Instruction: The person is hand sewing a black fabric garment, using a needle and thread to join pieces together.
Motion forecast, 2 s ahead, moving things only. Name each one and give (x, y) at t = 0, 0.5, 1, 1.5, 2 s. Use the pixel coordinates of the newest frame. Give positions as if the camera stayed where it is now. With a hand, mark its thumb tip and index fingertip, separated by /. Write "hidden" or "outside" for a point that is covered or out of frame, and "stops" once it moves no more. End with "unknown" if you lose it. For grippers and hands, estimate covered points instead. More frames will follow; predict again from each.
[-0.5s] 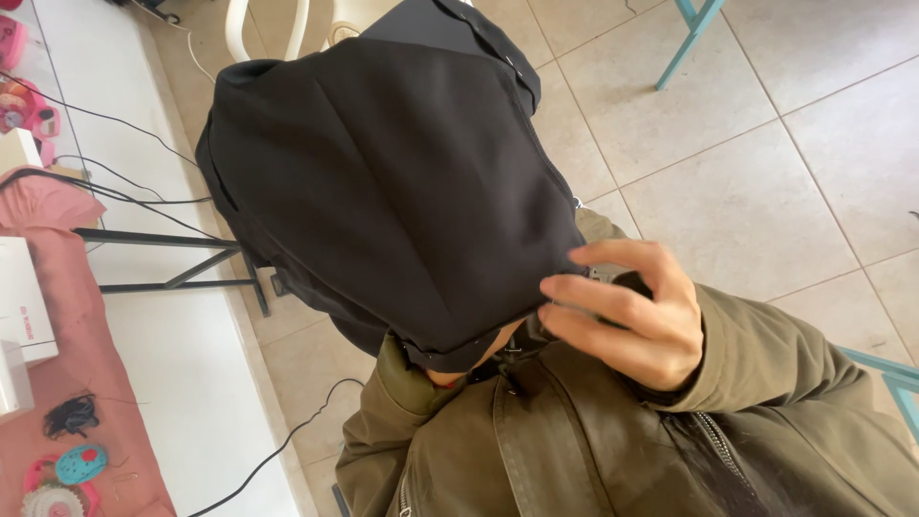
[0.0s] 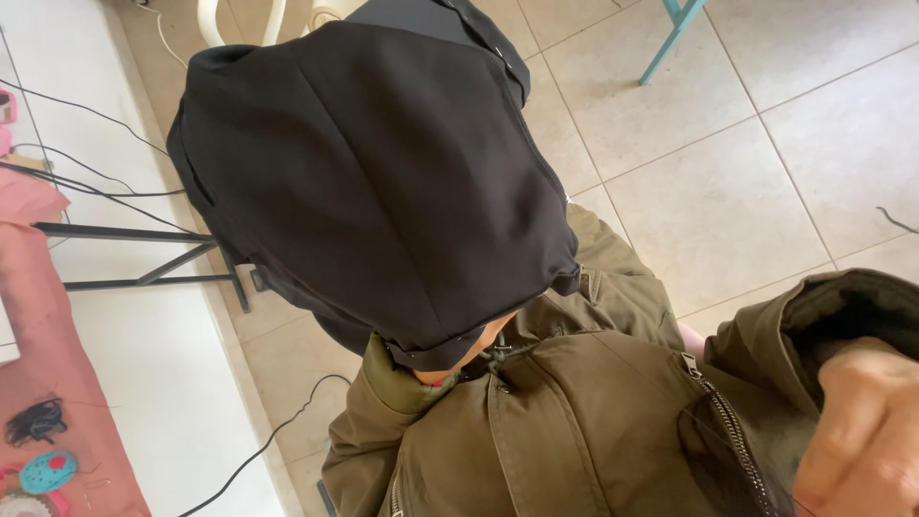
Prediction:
black fabric garment: (370, 175) (368, 178) (376, 187) (387, 194) (361, 190)
left hand: (498, 301)/(520, 278) (503, 309)/(511, 278) (494, 288)/(503, 265) (507, 323)/(504, 280) (518, 291)/(517, 238)
right hand: (856, 483)/(875, 511) (889, 503)/outside (562, 266)/(585, 284) (592, 266)/(599, 265) (568, 255)/(578, 239)

